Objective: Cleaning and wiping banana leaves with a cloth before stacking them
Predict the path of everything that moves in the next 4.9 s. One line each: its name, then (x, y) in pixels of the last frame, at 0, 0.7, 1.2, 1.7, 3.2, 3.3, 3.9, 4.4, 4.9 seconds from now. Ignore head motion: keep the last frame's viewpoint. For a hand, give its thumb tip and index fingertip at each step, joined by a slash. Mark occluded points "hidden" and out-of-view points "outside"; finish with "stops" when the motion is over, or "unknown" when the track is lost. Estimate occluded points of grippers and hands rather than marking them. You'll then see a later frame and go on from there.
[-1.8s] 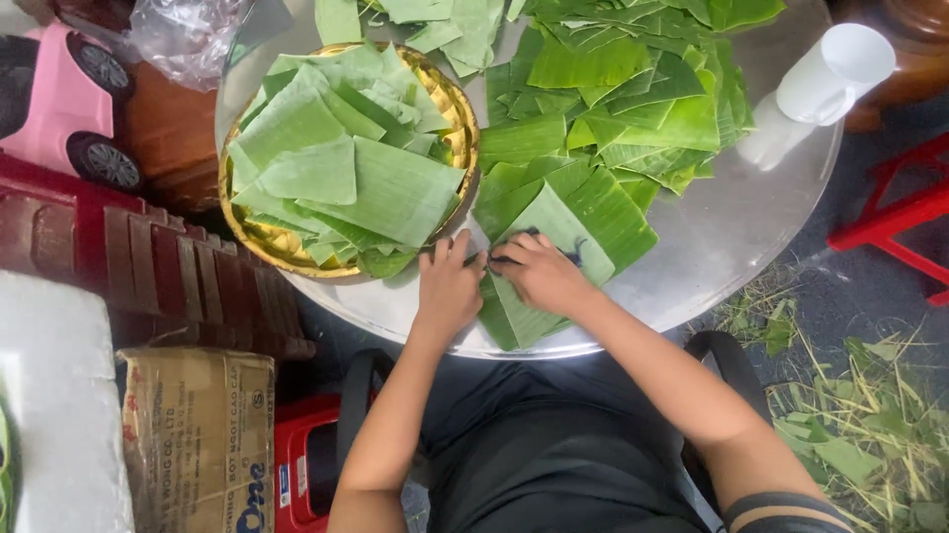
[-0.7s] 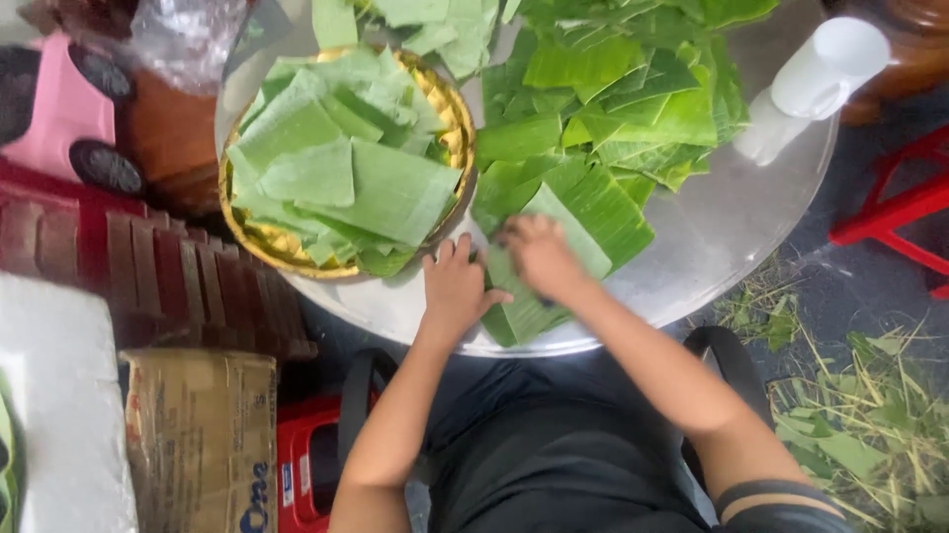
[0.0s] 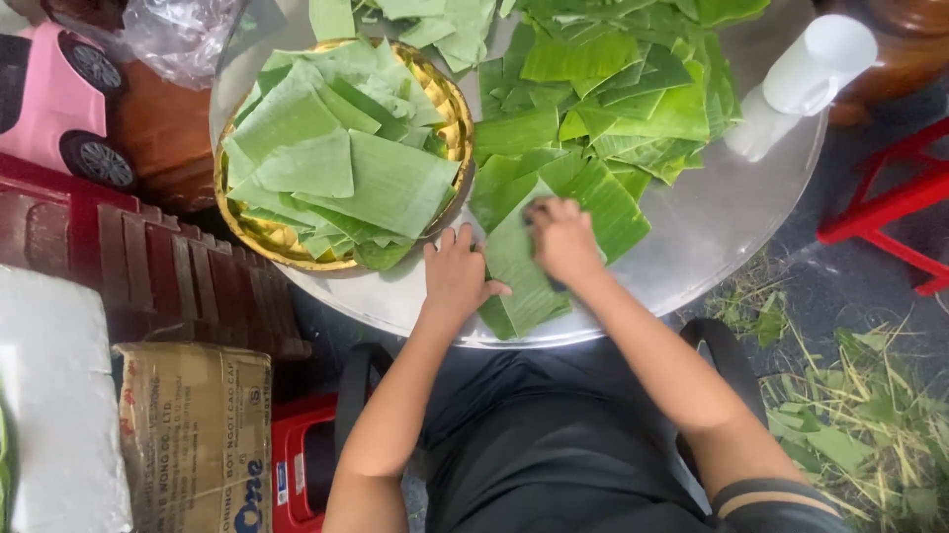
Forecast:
dark blue wiping cloth: (546, 237) (523, 281) (575, 243) (564, 241) (591, 237) (597, 242) (571, 228) (507, 232) (523, 297)
small square banana leaf piece: (534, 259) (544, 241) (541, 257) (541, 257) (541, 257) (541, 257) (532, 258) (550, 251) (551, 288)
left hand: (505, 293)/(479, 251) (503, 318)/(477, 248) (328, 373)/(329, 341) (201, 374)/(233, 327) outside outside (522, 303)/(495, 237) (513, 284)/(459, 217) (498, 281)/(502, 243)
right hand: (535, 235)/(530, 219) (512, 324)/(500, 319) (564, 250)/(554, 234) (580, 280)/(576, 268) (642, 271)/(633, 271) (644, 275)/(637, 271) (549, 241)/(542, 229) (490, 251)/(486, 225) (509, 329)/(497, 319)

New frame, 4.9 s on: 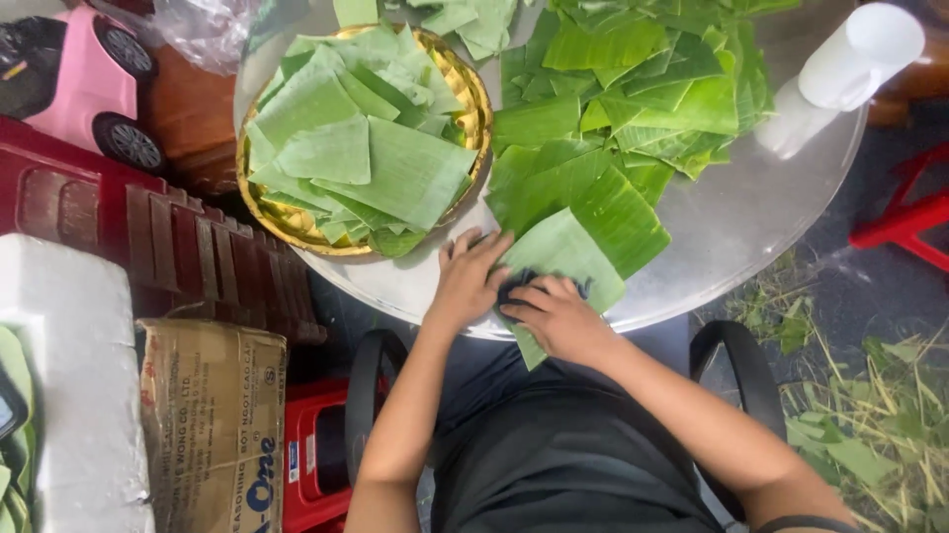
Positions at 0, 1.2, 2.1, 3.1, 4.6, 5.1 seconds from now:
dark blue wiping cloth: (531, 289) (549, 212) (616, 231) (484, 257) (637, 234) (635, 235)
small square banana leaf piece: (560, 281) (547, 278) (554, 259) (568, 257) (345, 125) (352, 86)
left hand: (507, 272)/(513, 234) (525, 319)/(489, 235) (547, 339)/(534, 316) (463, 273)/(472, 273) (281, 177)/(289, 173) (424, 177)/(374, 148)
right hand: (515, 320)/(505, 309) (539, 228)/(533, 211) (607, 248)/(608, 223) (481, 274)/(475, 253) (628, 239)/(639, 222) (626, 242)/(635, 223)

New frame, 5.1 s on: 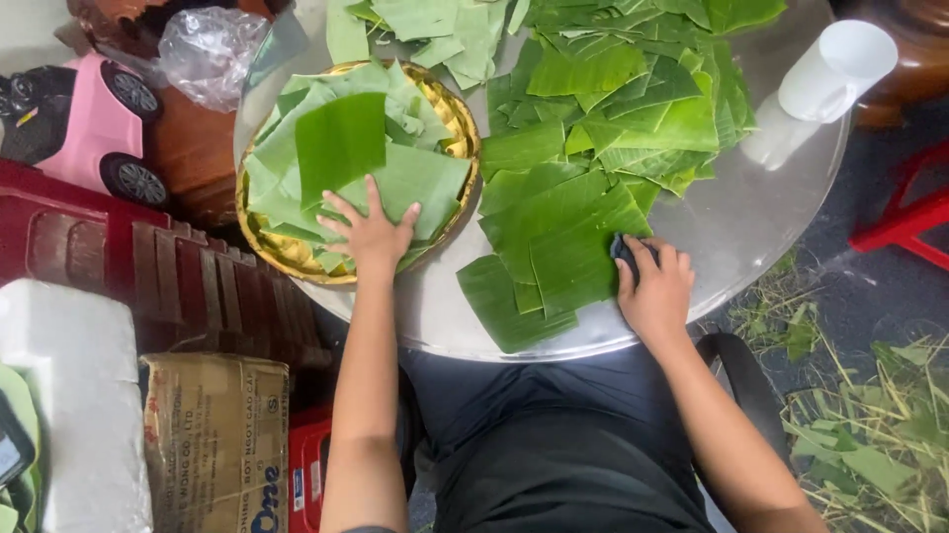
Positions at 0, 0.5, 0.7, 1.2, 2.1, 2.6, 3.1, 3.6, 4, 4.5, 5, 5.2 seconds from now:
dark blue wiping cloth: (627, 253) (625, 254) (625, 253) (560, 241) (565, 249) (636, 212) (656, 216) (652, 242) (534, 262) (544, 279) (543, 281) (576, 258)
wide rectangular banana leaf piece: (584, 247) (584, 247) (584, 247) (598, 253) (598, 256) (586, 250) (604, 270) (563, 270) (578, 266) (576, 265) (577, 268) (559, 276)
left hand: (418, 205)/(368, 179) (416, 172)/(371, 153) (463, 206)/(427, 173) (545, 309)/(539, 232) (557, 323)/(538, 266) (565, 326)/(570, 308) (571, 274)/(589, 257) (492, 269)/(491, 256) (497, 288)/(487, 269) (486, 283)/(486, 270) (511, 310)/(486, 266) (517, 311)/(487, 265)
right hand: (619, 261)/(627, 241) (619, 260)/(625, 242) (620, 261)/(625, 241) (552, 250)/(553, 233) (559, 261)/(554, 247) (633, 227)/(630, 210) (646, 217)/(646, 202) (642, 216)/(639, 201) (514, 280)/(503, 261) (514, 300)/(507, 292) (506, 293)/(499, 280) (557, 254)/(555, 240)

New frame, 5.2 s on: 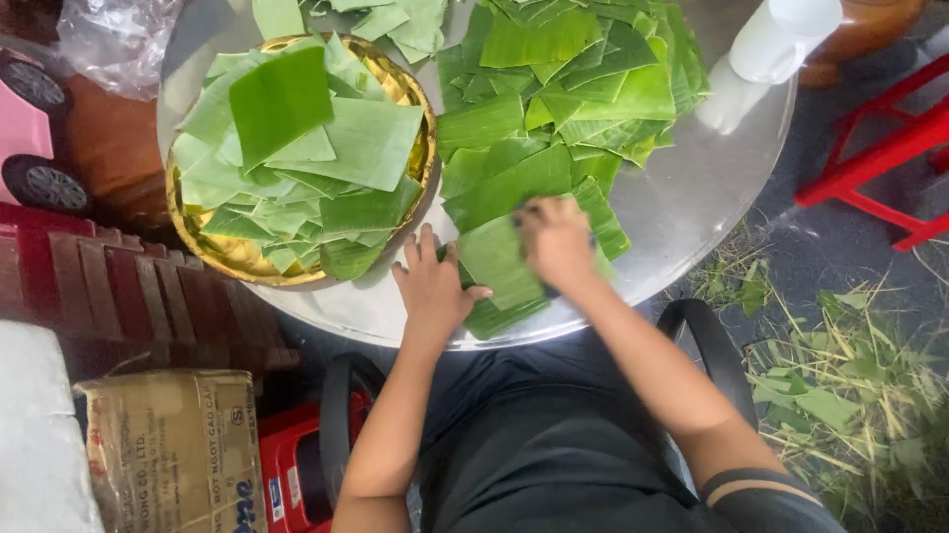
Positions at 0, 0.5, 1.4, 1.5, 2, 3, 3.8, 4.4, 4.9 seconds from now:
dark blue wiping cloth: (543, 234) (514, 255) (587, 232) (595, 228) (607, 220) (527, 254) (639, 190) (661, 208) (549, 254)
wide rectangular banana leaf piece: (526, 255) (539, 250) (517, 254) (519, 255) (387, 141) (308, 142) stops
small tapered banana leaf piece: hidden hidden hidden hidden (558, 239) (582, 229) (587, 231) (572, 218) (513, 260)
left hand: (487, 294)/(452, 250) (485, 296)/(450, 249) (488, 294)/(448, 245) (489, 284)/(453, 246) (308, 191)/(309, 180) (521, 299)/(504, 270) (547, 219)/(535, 201) (531, 187)/(550, 179) (500, 305)/(500, 299)
right hand: (523, 231)/(519, 218) (495, 255)/(485, 241) (583, 219)/(582, 202) (594, 215)/(593, 198) (608, 209)/(606, 192) (513, 261)/(509, 248) (632, 194)/(630, 183) (657, 182)/(658, 172) (539, 241)/(532, 230)

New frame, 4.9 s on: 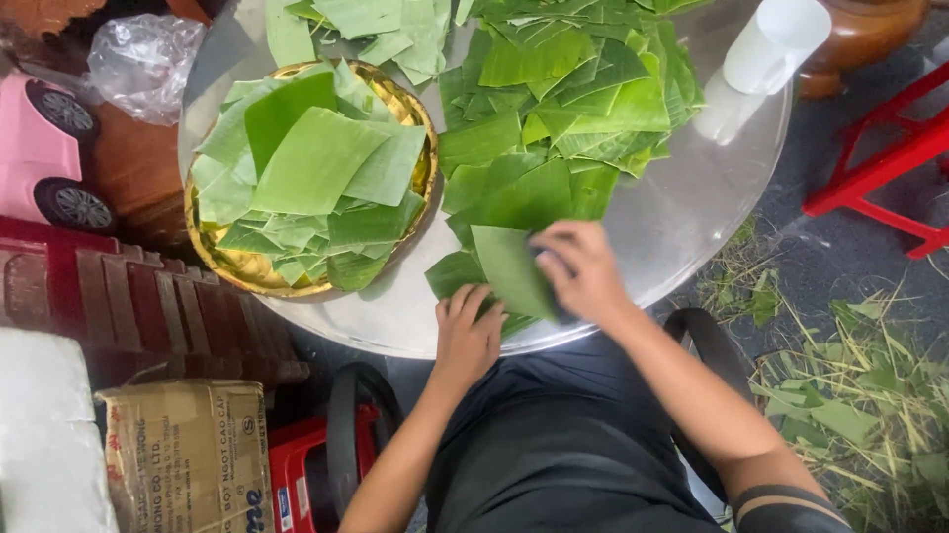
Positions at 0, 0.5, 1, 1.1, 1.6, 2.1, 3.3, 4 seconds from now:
dark blue wiping cloth: (549, 264) (556, 230) (510, 230) (516, 209) (531, 266) (519, 252) (618, 227) (496, 216)
small tapered banana leaf piece: (515, 271) (521, 273) (526, 282) (521, 277) (522, 265) (529, 265) (309, 159) (308, 167)
left hand: (502, 315)/(503, 309) (500, 319)/(501, 305) (500, 319)/(501, 307) (498, 319)/(500, 308) (502, 316)/(505, 301) (503, 317)/(505, 303) (304, 208)/(265, 190) (490, 288)/(482, 277)
right hand: (538, 252)/(531, 241) (542, 245)/(538, 233) (489, 243)/(481, 234) (491, 224)/(488, 212) (517, 276)/(516, 263) (488, 267)/(482, 257) (614, 231)/(610, 219) (472, 230)/(466, 225)

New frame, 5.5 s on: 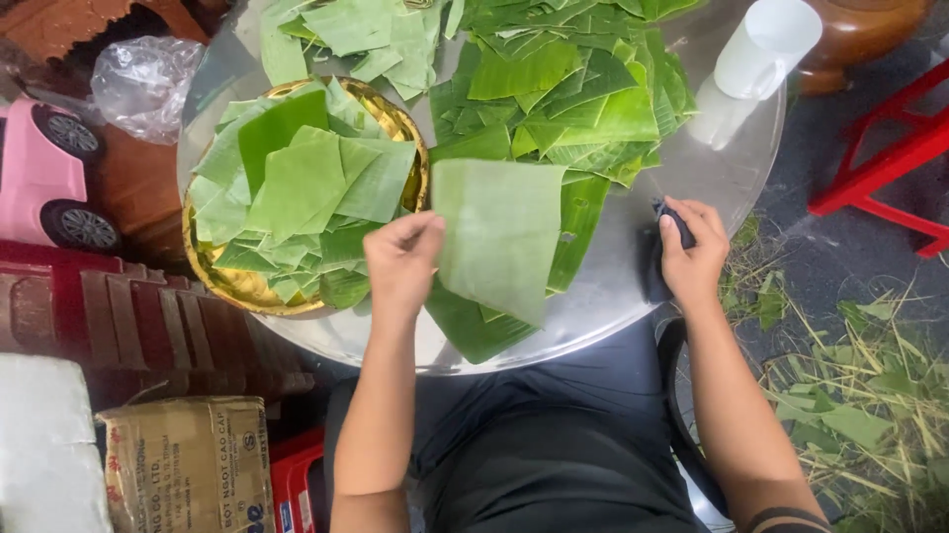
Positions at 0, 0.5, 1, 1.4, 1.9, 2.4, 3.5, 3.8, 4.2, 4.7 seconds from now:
dark blue wiping cloth: (667, 240) (507, 239) (507, 264) (528, 334) (515, 249) (497, 266) (583, 249) (502, 278) (567, 238) (628, 269)
large square banana leaf piece: (497, 237) (498, 281) (507, 263) (499, 285) (510, 284) (512, 274) (507, 287) (508, 278) (512, 291) (497, 312)
left hand: (442, 222)/(451, 216) (469, 299)/(452, 271) (474, 308)/(455, 265) (485, 307)/(456, 258) (493, 328)/(460, 271) (490, 330)/(462, 271) (489, 328)/(461, 267) (489, 330)/(460, 268) (491, 325)/(461, 269) (474, 284)/(458, 271)
right hand: (667, 216)/(667, 199) (502, 251)/(497, 233) (471, 292)/(470, 285) (504, 344)/(502, 345) (506, 261)/(499, 245) (483, 277)/(476, 259) (576, 259)/(578, 245) (480, 280)/(475, 265) (555, 249)/(553, 231) (620, 271)/(617, 252)

